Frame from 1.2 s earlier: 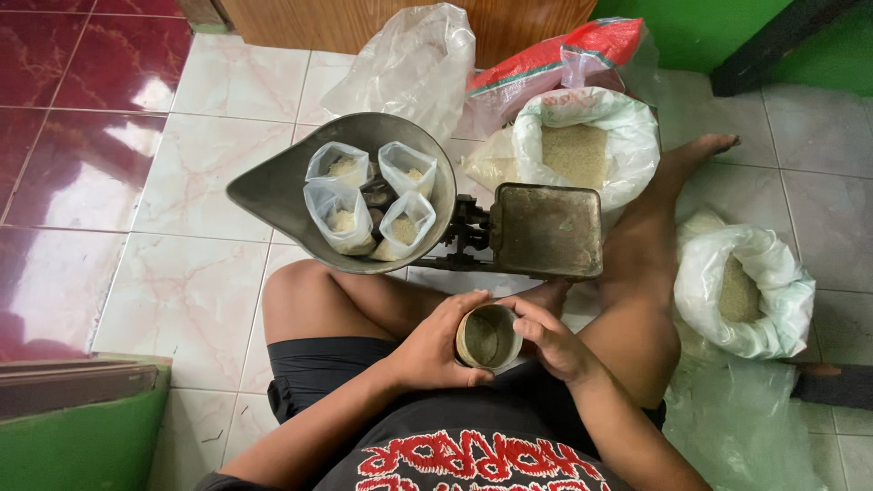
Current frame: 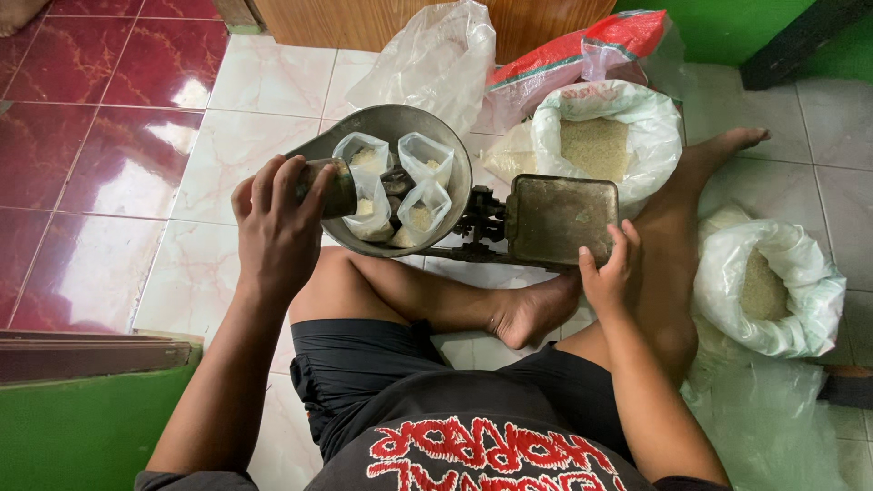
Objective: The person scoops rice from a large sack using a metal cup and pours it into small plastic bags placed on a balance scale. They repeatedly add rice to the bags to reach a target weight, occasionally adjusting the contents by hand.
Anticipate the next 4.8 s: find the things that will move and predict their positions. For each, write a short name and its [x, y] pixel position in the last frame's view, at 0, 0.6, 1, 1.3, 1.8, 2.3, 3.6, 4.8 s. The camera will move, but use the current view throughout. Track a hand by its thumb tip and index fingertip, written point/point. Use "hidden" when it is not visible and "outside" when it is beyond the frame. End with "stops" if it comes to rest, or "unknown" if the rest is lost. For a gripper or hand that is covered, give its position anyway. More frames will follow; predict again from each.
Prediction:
metal cup: [327, 188] [330, 184] [515, 306] [578, 246] [597, 235] stops
left hand: [310, 203]/[328, 169] [313, 204]/[330, 166] [514, 338]/[493, 278] [434, 251]/[416, 212] [370, 226]/[359, 230] [360, 187]/[343, 162] [372, 137]/[370, 122] [449, 170]/[444, 165]
right hand: [582, 249]/[609, 227] [583, 251]/[610, 228] [491, 359]/[548, 265] [553, 264]/[634, 223] [570, 245]/[639, 216] stops

